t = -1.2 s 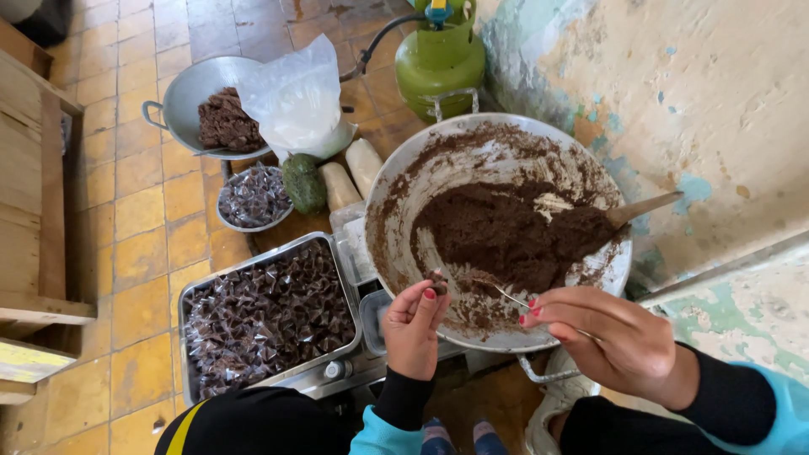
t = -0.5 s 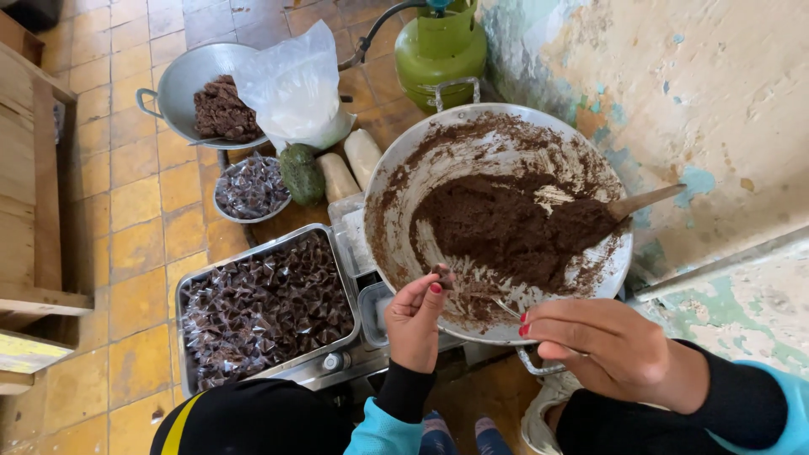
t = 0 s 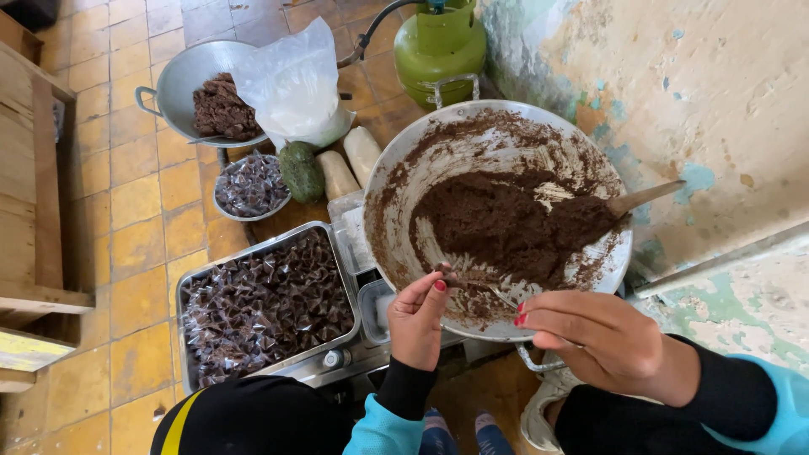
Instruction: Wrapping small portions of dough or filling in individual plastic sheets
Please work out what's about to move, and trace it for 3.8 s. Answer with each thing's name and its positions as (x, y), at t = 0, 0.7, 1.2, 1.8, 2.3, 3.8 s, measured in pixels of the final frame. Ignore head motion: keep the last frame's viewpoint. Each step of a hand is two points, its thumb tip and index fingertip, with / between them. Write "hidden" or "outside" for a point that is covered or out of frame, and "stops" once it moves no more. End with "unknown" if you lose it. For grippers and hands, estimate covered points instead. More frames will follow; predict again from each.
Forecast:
small metal spoon: (498, 294) (509, 282) (497, 310) (493, 325) (493, 325) hidden
small brown dough portion in plastic wrapper: (444, 273) (442, 273) (449, 276) (464, 290) (470, 300) (374, 301)
left hand: (440, 288)/(439, 275) (432, 283)/(433, 272) (440, 288)/(441, 281) (455, 299)/(457, 289) (461, 302)/(472, 293) (374, 305)/(381, 299)
right hand: (544, 345)/(529, 319) (511, 320)/(514, 309) (510, 348)/(490, 335) (478, 302)/(473, 289) (477, 301)/(478, 299) (370, 307)/(366, 292)

